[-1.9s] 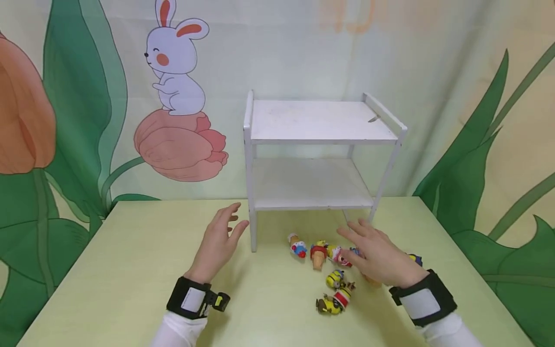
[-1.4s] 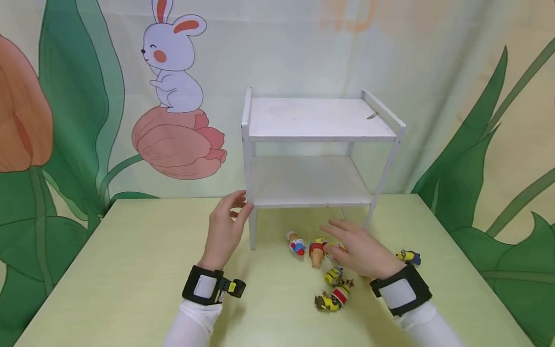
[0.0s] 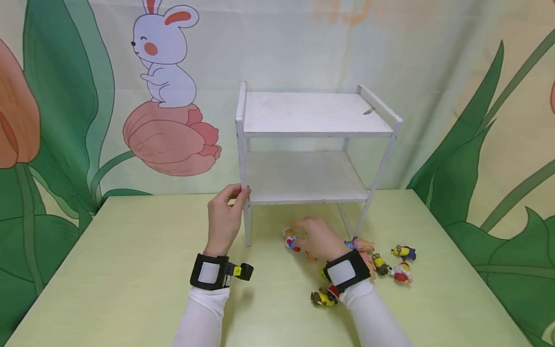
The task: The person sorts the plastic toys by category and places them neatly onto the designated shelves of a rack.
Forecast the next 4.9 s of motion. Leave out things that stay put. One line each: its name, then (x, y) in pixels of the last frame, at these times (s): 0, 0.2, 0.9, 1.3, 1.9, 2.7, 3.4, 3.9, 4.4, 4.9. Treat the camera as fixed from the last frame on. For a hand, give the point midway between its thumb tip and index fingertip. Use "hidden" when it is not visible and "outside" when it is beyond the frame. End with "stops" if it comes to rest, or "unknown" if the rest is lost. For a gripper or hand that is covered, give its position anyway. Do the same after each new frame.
ice cream toy with blue top and red cap: (291, 240) (290, 238) (290, 240) (291, 240) (295, 233) (302, 227) (310, 217) (310, 196) (281, 174) (266, 174)
right hand: (284, 228) (282, 233) (280, 236) (281, 235) (285, 227) (292, 222) (300, 208) (300, 191) (274, 171) (259, 168)

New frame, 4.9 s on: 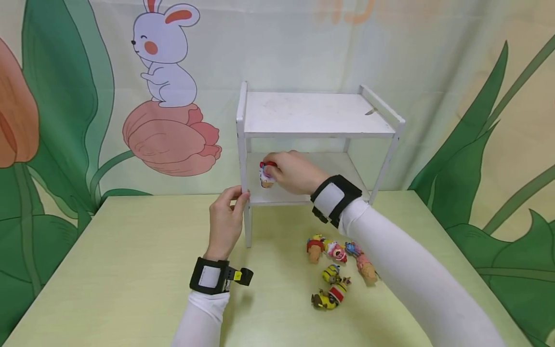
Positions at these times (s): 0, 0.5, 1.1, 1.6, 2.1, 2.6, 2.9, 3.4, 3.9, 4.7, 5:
right hand: (260, 168) (253, 172) (250, 171) (250, 172) (249, 173) (246, 165) (250, 163) (263, 159) (275, 170) (298, 195) (304, 201)

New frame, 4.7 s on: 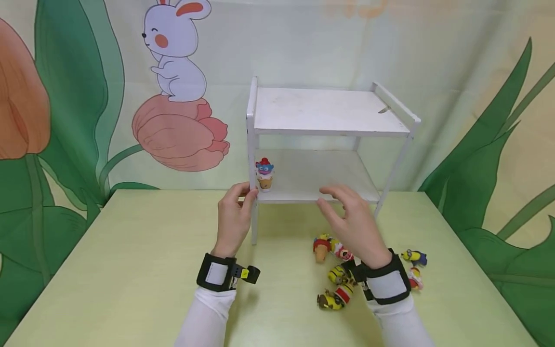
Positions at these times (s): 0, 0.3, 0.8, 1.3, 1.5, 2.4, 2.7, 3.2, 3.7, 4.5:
red and yellow ice cream cone toy: (322, 248) (322, 248) (322, 248) (322, 248) (322, 248) (321, 252) (321, 254) (323, 259) (321, 262) (313, 255)
right hand: (307, 194) (312, 200) (313, 211) (310, 218) (309, 221) (308, 232) (307, 234) (308, 232) (308, 239) (307, 245)

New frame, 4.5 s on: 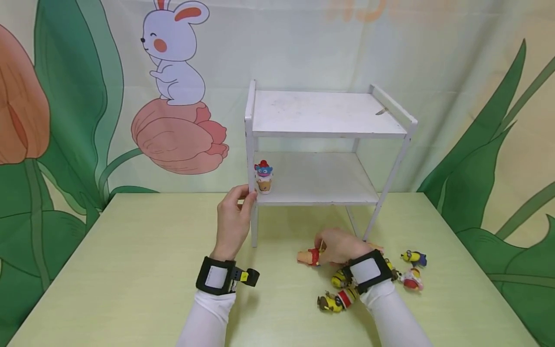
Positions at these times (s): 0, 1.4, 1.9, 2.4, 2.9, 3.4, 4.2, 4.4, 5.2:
red and yellow ice cream cone toy: (312, 256) (315, 223) (307, 190) (292, 175) (285, 175) (284, 180) stops
right hand: (306, 247) (301, 219) (294, 186) (281, 169) (275, 165) (276, 167) (275, 168) (275, 167) (273, 164)

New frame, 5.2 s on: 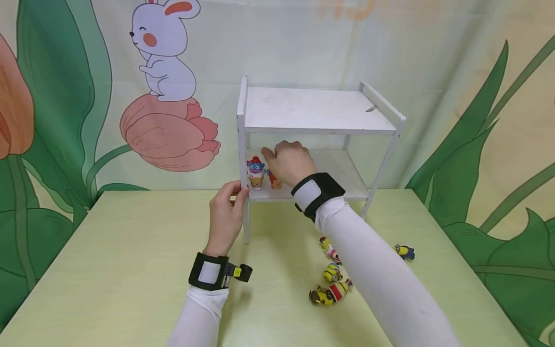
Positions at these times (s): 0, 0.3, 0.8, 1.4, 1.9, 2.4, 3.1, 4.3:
right hand: (265, 161) (267, 155) (279, 150) (315, 188) (315, 218) (318, 229) (323, 237) (321, 244)

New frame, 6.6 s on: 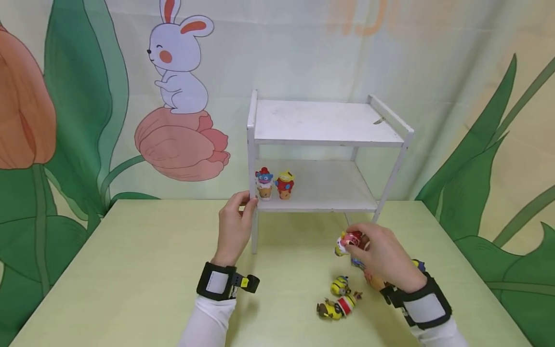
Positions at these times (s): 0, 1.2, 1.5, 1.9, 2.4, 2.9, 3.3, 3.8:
pink, white and yellow ice cream toy: (348, 242) (327, 189) (314, 187) (308, 183) stops
right hand: (332, 234) (313, 187) (301, 184) (295, 180) (294, 179) (293, 178) (292, 176) (303, 177)

